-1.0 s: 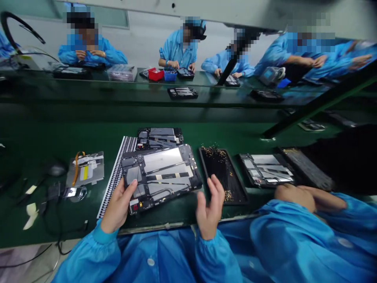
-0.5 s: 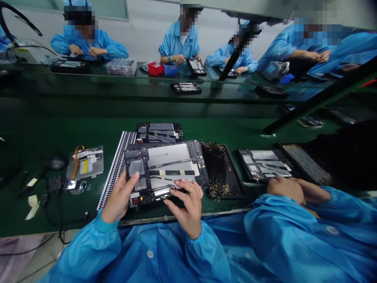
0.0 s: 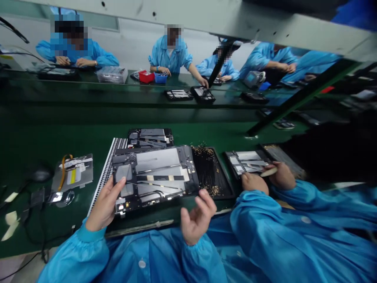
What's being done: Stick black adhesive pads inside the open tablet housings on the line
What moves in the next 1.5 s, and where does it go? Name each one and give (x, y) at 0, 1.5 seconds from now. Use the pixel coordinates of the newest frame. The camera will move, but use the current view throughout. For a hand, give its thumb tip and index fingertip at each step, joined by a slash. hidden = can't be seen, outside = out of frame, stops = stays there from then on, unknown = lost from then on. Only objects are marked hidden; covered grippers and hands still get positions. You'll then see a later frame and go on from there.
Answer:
open black tablet housing: (154, 178) (182, 158)
left hand: (127, 176)/(126, 167) (167, 160)/(160, 152)
right hand: (184, 206)/(196, 195) (224, 170)/(215, 168)

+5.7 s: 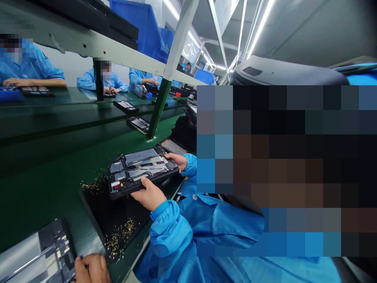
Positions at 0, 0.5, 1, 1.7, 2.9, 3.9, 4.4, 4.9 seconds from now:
open black tablet housing: (141, 171) (141, 171) (94, 225) outside outside hidden hidden hidden

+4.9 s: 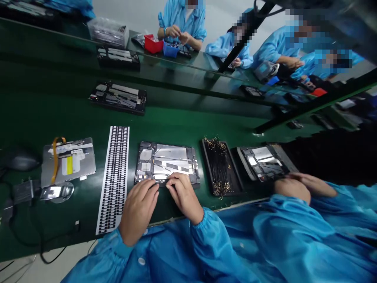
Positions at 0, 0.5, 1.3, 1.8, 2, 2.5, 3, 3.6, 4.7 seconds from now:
left hand: (155, 196)/(159, 188) (154, 188)/(159, 182) (156, 188)/(161, 180) (156, 188)/(161, 180) (156, 188)/(161, 180) (156, 190)/(163, 183) (156, 189)/(161, 182) (92, 236)/(95, 225) (105, 235)/(111, 220)
right hand: (169, 186)/(166, 185) (163, 182)/(162, 182) (170, 185)/(168, 180) (167, 183)/(165, 181) (167, 183)/(165, 181) (168, 183)/(165, 180) (169, 186)/(164, 178) (162, 199)/(157, 190) (114, 231)/(113, 232)

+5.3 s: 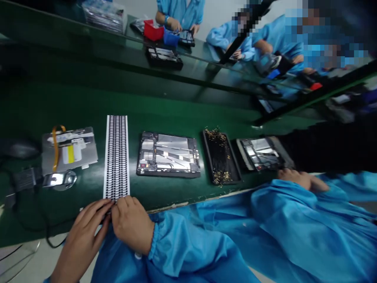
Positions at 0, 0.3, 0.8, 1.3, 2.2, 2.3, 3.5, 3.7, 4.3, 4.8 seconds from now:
small black adhesive pad: hidden (116, 216) (182, 170) (184, 169) (188, 167) stops
left hand: (109, 220)/(114, 204) (110, 220)/(113, 204) (175, 182)/(180, 175) (177, 177)/(182, 171) (183, 177)/(187, 170) (184, 177)/(188, 170) (187, 171)/(190, 170) (188, 170)/(189, 171) (185, 174)/(188, 172) (185, 174)/(188, 169)
right hand: (113, 214)/(115, 212) (120, 218)/(122, 216) (189, 171)/(187, 170) (190, 170)/(187, 169) (191, 170)/(187, 167) (193, 171)/(190, 166) (195, 172)/(192, 169) (195, 171)/(192, 168) (194, 176)/(192, 166) (193, 179)/(192, 166)

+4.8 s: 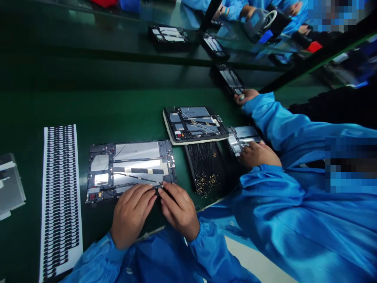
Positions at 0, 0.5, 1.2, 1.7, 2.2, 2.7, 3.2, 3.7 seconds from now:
right hand: (165, 201)/(158, 189) (159, 201)/(153, 189) (167, 200)/(163, 188) (159, 191)/(156, 190) (159, 192)/(155, 191) (158, 192)/(155, 191) (167, 197)/(163, 190) (163, 201)/(157, 190)

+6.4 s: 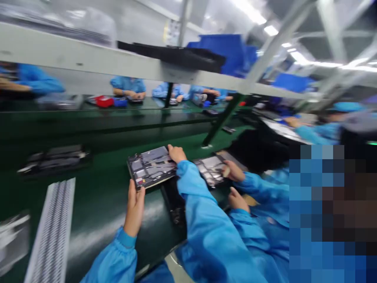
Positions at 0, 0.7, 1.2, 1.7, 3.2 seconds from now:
open black tablet housing: (153, 167) (121, 226) (126, 222) stops
left hand: (141, 189)/(132, 181) outside outside outside (90, 275)/(90, 264)

